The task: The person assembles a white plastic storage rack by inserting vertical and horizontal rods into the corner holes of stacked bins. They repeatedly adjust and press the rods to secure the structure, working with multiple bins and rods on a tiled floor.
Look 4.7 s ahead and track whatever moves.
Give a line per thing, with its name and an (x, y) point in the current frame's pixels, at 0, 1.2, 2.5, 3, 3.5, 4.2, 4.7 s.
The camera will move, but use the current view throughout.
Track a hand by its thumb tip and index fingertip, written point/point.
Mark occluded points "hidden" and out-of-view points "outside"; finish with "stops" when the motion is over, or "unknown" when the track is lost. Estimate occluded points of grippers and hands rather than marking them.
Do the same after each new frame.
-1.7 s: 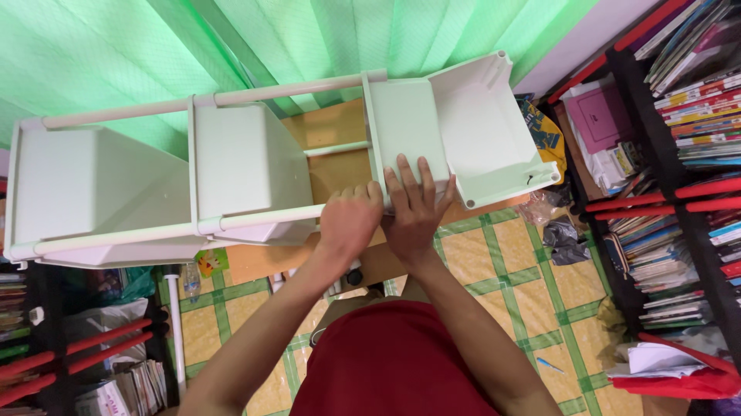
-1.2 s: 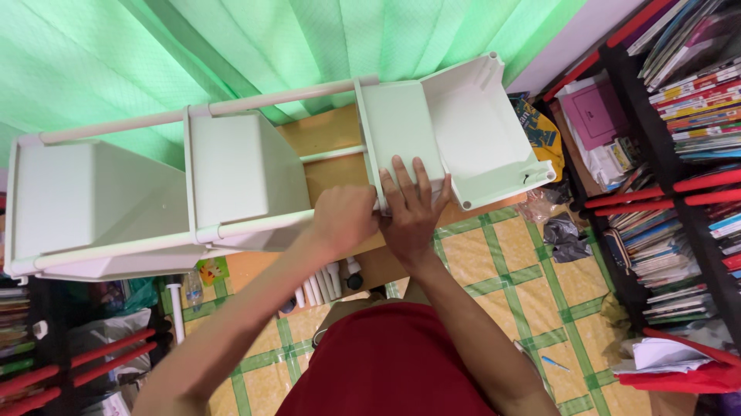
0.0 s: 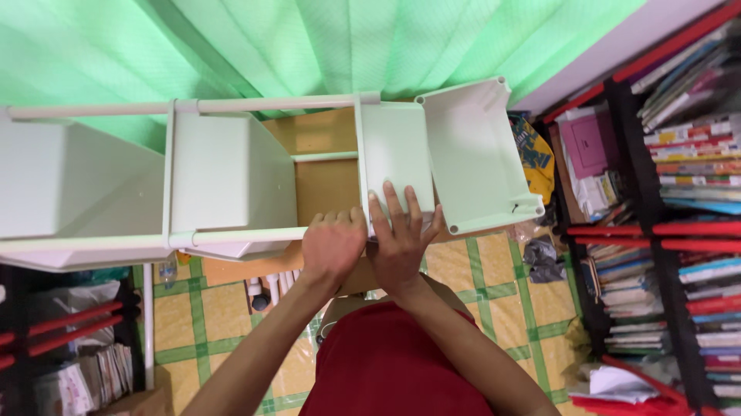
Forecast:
white plastic storage rack: (220, 179) (225, 199) (221, 201) (216, 198) (206, 184) (220, 179) (219, 182)
left hand: (354, 224)/(352, 227) (366, 253)/(357, 249) (361, 238)/(359, 238) (363, 240)/(358, 235) (314, 139)/(317, 103) (343, 114)/(339, 108) (350, 116)/(342, 118)
right hand: (376, 223)/(373, 198) (376, 229)/(377, 202) (368, 238)/(376, 207) (367, 235)/(375, 207) (374, 196)/(373, 166) (353, 116)/(360, 94) (362, 108)/(361, 102)

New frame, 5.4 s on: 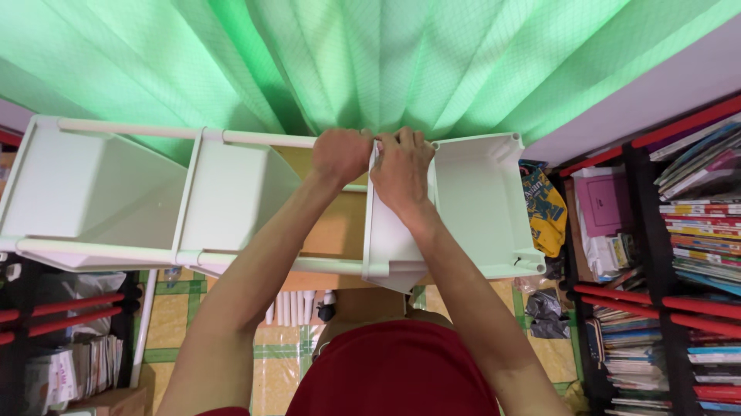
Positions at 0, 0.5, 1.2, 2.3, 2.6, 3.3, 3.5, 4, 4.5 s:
left hand: (366, 144)/(360, 146) (354, 153)/(362, 140) (362, 151)/(362, 134) (365, 153)/(366, 144) (366, 148)/(361, 150) (369, 141)/(361, 143) (364, 156)/(355, 152) (372, 148)/(368, 142) (367, 154)/(360, 148)

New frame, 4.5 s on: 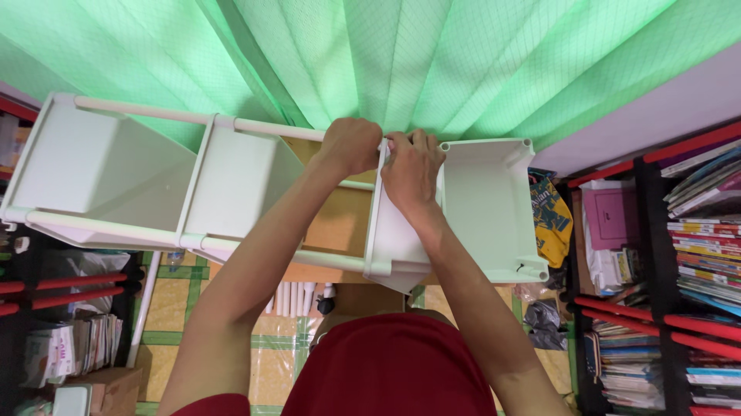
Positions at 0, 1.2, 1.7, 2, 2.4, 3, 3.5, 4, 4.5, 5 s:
left hand: (374, 153)/(368, 147) (374, 149)/(375, 142) (370, 148)/(369, 143) (356, 159)/(367, 138) (359, 155)/(356, 150) (349, 162)/(362, 143) (361, 152)/(360, 143) (352, 153)/(355, 142) (360, 164)/(365, 139) (362, 157)/(360, 154)

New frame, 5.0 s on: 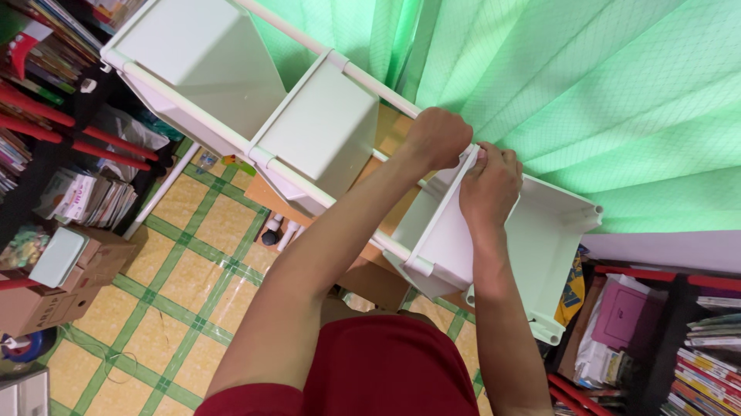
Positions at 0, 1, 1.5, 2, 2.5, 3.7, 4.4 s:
left hand: (445, 151)/(446, 147) (410, 132)/(418, 123) (438, 157)/(454, 138) (449, 152)/(461, 140) (401, 120)/(402, 117) (430, 144)/(445, 133) (449, 155)/(460, 147)

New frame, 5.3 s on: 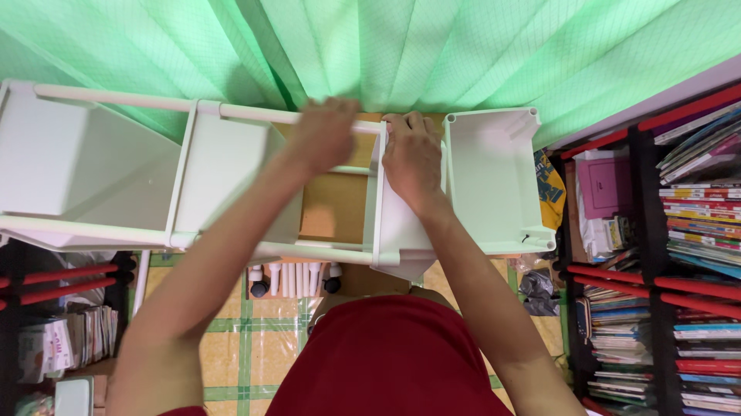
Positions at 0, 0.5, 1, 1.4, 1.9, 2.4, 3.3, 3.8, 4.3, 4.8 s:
left hand: (346, 134)/(351, 113) (367, 141)/(365, 139) (380, 127)/(378, 121) (372, 132)/(368, 130) (367, 131)/(371, 123) (367, 157)/(357, 146) (369, 153)/(357, 142) (355, 140)/(354, 138) (361, 130)/(366, 122) (367, 144)/(367, 140)

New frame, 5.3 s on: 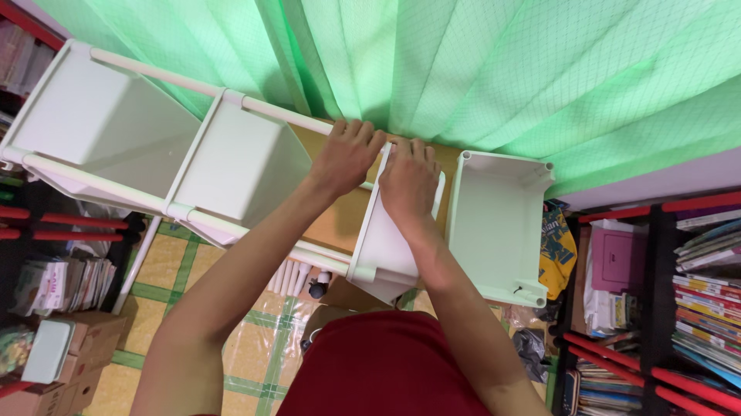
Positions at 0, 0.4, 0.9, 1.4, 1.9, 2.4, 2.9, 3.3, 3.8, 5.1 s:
left hand: (362, 154)/(372, 142) (369, 158)/(367, 154) (353, 160)/(366, 139) (374, 154)/(374, 155) (372, 156)/(374, 148) (375, 157)/(373, 149) (378, 158)/(376, 156) (376, 168)/(367, 156) (378, 157)/(371, 154) (383, 152)/(380, 144)

